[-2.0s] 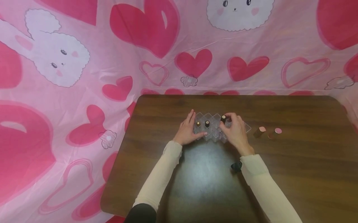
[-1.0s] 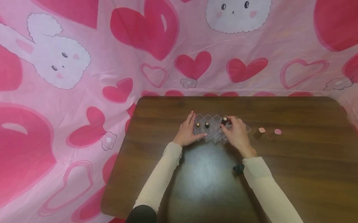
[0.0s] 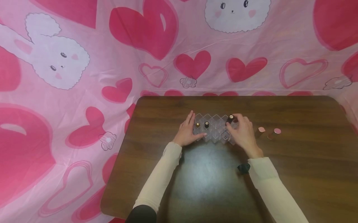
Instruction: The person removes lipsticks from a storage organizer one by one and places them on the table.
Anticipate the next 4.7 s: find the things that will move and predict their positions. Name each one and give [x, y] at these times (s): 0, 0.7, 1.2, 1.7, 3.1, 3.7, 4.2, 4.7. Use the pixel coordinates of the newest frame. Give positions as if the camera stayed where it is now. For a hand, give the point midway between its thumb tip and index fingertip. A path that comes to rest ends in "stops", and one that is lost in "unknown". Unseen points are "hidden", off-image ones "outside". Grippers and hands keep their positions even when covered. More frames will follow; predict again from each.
black lipstick with gold end: [230, 119] [241, 116] [248, 116] [259, 117] [296, 122] [301, 126] [298, 131] [294, 135]
right hand: [231, 121] [241, 118] [250, 117] [261, 118] [298, 121] [305, 125] [302, 130] [299, 135]

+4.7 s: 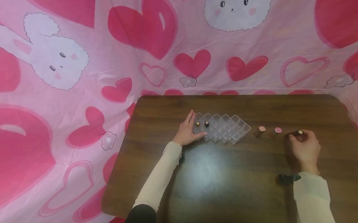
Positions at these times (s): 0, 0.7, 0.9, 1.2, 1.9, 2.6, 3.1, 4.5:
right hand: [300, 134] [298, 135] [297, 135] [297, 136] [295, 136] [296, 136] [295, 135] [316, 121]

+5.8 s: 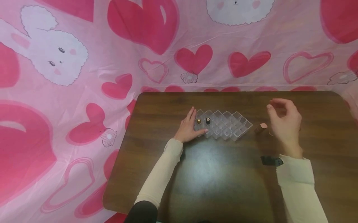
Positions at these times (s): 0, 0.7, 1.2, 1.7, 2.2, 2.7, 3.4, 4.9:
black lipstick with gold end: [208, 121] [208, 121] [208, 121] [208, 121] [208, 121] [208, 121] [210, 118] [237, 108]
right hand: [273, 102] [224, 116] [211, 121] [209, 120] [209, 121] [209, 121] [211, 116] [243, 105]

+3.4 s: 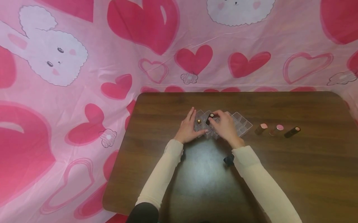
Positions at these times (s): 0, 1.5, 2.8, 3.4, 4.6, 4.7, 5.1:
black lipstick with gold end: [210, 118] [238, 109] [276, 107] [301, 111] [308, 130] [307, 131] [306, 133]
right hand: [212, 117] [243, 105] [284, 103] [310, 108] [316, 127] [316, 129] [314, 130]

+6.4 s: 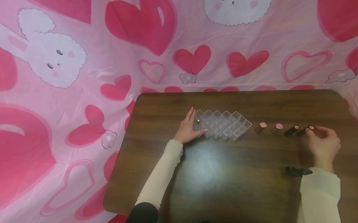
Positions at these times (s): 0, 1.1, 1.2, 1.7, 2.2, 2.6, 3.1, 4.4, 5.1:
right hand: [315, 129] [321, 125] [322, 124] [318, 111] [271, 106] [235, 111] [207, 119] [199, 122] [200, 119]

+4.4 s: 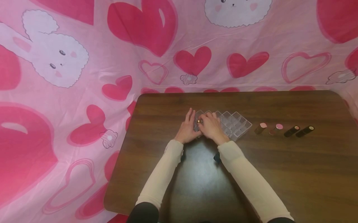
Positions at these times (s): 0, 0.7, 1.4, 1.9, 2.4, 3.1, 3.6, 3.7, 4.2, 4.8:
shiny gold lipstick: [199, 121] [200, 119] [203, 114] [204, 115] [204, 115] [205, 116] [213, 114] [215, 113] [231, 108] [257, 101]
right hand: [199, 122] [200, 119] [203, 113] [203, 115] [204, 117] [205, 118] [212, 116] [215, 115] [230, 110] [257, 102]

